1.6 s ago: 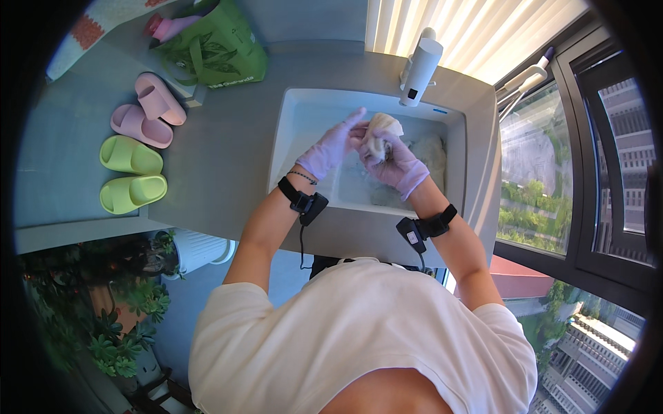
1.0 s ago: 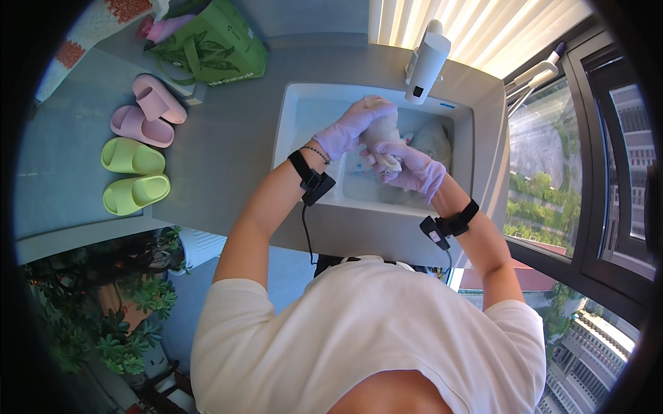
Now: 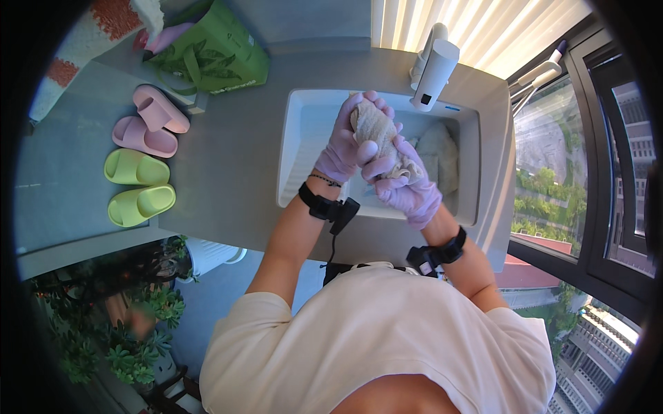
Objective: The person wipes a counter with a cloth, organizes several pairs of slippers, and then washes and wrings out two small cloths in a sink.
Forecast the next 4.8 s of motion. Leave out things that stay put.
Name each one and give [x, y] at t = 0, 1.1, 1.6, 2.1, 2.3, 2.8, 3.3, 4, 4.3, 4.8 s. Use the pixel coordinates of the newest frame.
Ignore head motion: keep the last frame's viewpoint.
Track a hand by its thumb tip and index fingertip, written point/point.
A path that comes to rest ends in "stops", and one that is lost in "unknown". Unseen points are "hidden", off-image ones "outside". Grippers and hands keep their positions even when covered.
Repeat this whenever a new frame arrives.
beige cloth: [379, 135] [392, 143] [385, 140] [421, 146] [410, 136] [398, 165] [448, 166] [447, 183] [458, 201] [480, 190]
left hand: [354, 96]/[378, 100] [396, 132]/[394, 136] [378, 121]/[388, 119] [369, 172]/[376, 140] [368, 158]/[386, 130] [349, 142]/[384, 158] [387, 158]/[391, 144] [386, 143]/[392, 130] [452, 131]/[456, 111] [499, 171]/[508, 148]
right hand: [398, 131]/[352, 137] [391, 167]/[409, 145] [388, 169]/[388, 158] [474, 130]/[459, 124] [485, 130]/[462, 128] [458, 151]/[448, 144] [507, 141]/[497, 134] [511, 202]/[502, 193] [504, 239]/[500, 230] [474, 219]/[500, 200]

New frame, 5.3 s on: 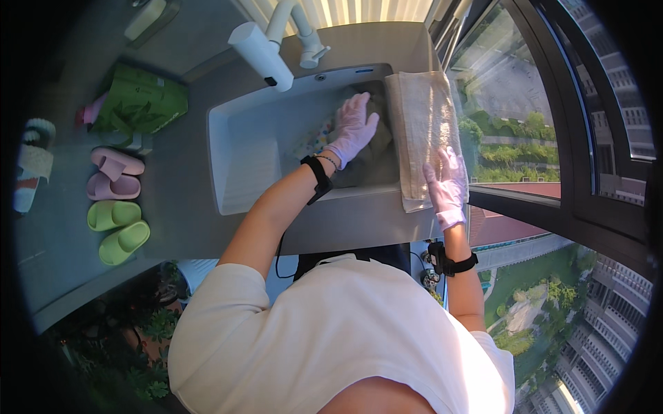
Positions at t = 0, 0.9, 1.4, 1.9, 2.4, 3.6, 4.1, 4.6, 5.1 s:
torn gray-green cloth: [368, 155] [348, 149] [334, 141] [325, 138] [333, 123] [342, 130] [337, 153] [333, 148] [317, 138]
left hand: [375, 120]/[367, 99] [334, 141]/[333, 117] [292, 117]/[290, 115] [296, 136]/[300, 121] [312, 139]/[308, 121] [316, 161]/[324, 157] [296, 165]/[300, 153] [312, 172]/[305, 136] [307, 132]/[315, 132]
right hand: [420, 168]/[438, 147] [361, 130]/[361, 116] [383, 150]/[384, 148] [359, 144]/[360, 130] [355, 115]/[369, 122] [378, 136]/[382, 134] [375, 133]/[376, 129] [368, 145]/[351, 122] [326, 149]/[315, 114]

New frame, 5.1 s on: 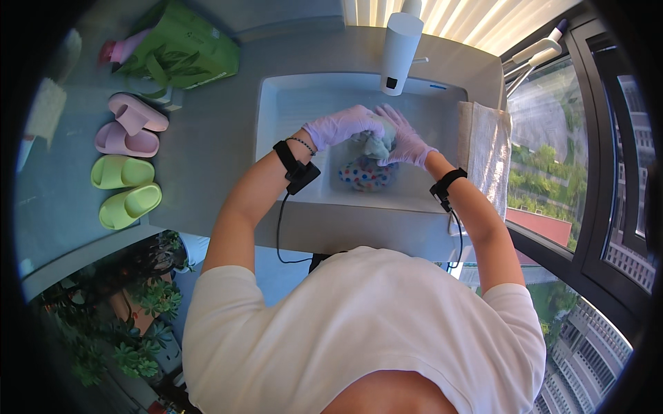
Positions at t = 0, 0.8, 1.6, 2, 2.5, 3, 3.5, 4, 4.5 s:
torn gray-green cloth: [378, 140] [366, 126] [367, 120] [367, 123] [375, 128] [371, 133] [354, 140] [369, 138] [361, 129]
left hand: [377, 134]/[381, 134] [376, 125]/[376, 109] [327, 93]/[367, 99] [367, 90]/[373, 93] [379, 113]/[371, 104] [347, 97]/[355, 101] [329, 93]/[346, 94] [387, 99]/[383, 114] [349, 97]/[354, 108]
right hand: [381, 152]/[379, 114] [364, 119]/[366, 84] [387, 113]/[354, 107] [373, 124]/[355, 132] [358, 150]/[364, 149] [368, 132]/[362, 136] [367, 124]/[342, 134] [348, 148]/[351, 154] [352, 146]/[371, 118]

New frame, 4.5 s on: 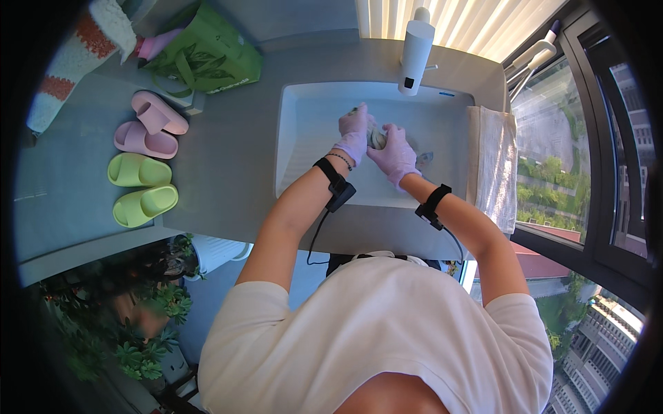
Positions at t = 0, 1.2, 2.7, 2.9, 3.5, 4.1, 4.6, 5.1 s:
torn gray-green cloth: [376, 136] [373, 137] [401, 125] [395, 132] [322, 94] [299, 109] [267, 111] [325, 113]
left hand: [363, 106]/[368, 116] [369, 78]/[364, 105] [354, 141]/[361, 108] [342, 143]/[343, 109] [304, 110]/[335, 123] [194, 87]/[226, 77] [127, 90]/[152, 68] [166, 87]/[192, 74]
right hand: [369, 151]/[385, 124] [366, 141]/[352, 151] [476, 91]/[460, 91] [460, 72]/[446, 66] outside [419, 3]/[406, 21] [435, 35]/[413, 43] [464, 41]/[433, 42]

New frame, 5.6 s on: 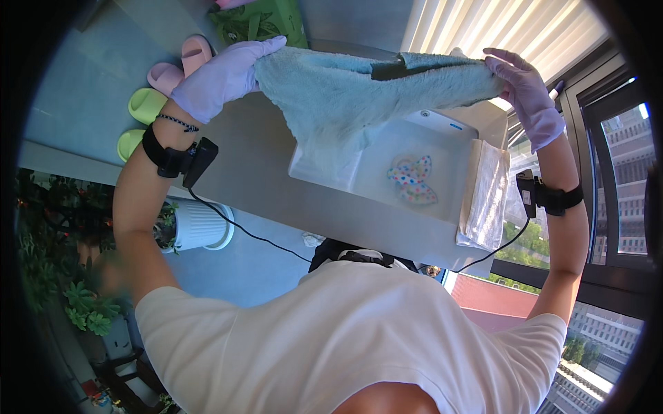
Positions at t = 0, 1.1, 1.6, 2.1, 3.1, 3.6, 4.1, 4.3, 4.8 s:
torn gray-green cloth: [357, 95] [381, 102] [384, 144] [378, 130] [370, 227] stops
left hand: [280, 37]/[291, 48] [266, 59]/[296, 39] [316, 110]/[325, 112] [326, 121]/[328, 98] [310, 239]/[317, 235] [333, 199]/[338, 184] [359, 225]/[377, 210] [385, 173]/[389, 167] [398, 166]/[397, 164]
right hand: [492, 58]/[483, 53] [522, 90]/[485, 78] [459, 149]/[457, 142] [452, 149]/[457, 121] [421, 267]/[417, 259] [425, 234]/[428, 217] [404, 236]/[396, 218] [426, 191]/[424, 187] [425, 171]/[423, 169]

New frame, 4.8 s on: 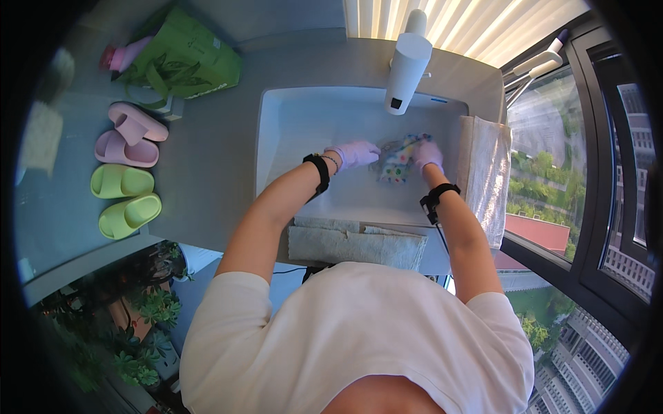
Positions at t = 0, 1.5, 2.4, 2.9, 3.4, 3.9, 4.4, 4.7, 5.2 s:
polka-dot cloth: [400, 157] [387, 157] [372, 169] [365, 174] [306, 154] [294, 153] [296, 158] [308, 159] [310, 163]
round metal drain stopper: hidden hidden hidden hidden [388, 158] [387, 157] [386, 156] [406, 139] [411, 141]
left hand: [377, 160]/[378, 153] [373, 152]/[384, 136] [370, 158]/[369, 155] [375, 192]/[367, 196] [313, 170]/[305, 150] [308, 169]/[304, 158] [310, 167]/[307, 155] [318, 162]/[317, 150] [319, 169]/[313, 150]
right hand: [412, 152]/[411, 148] [393, 143]/[374, 142] [375, 162]/[381, 159] [370, 178]/[364, 163] [397, 163]/[391, 158] [388, 158]/[391, 155] [399, 161]/[393, 153] [411, 159]/[406, 148] [421, 156]/[420, 145]

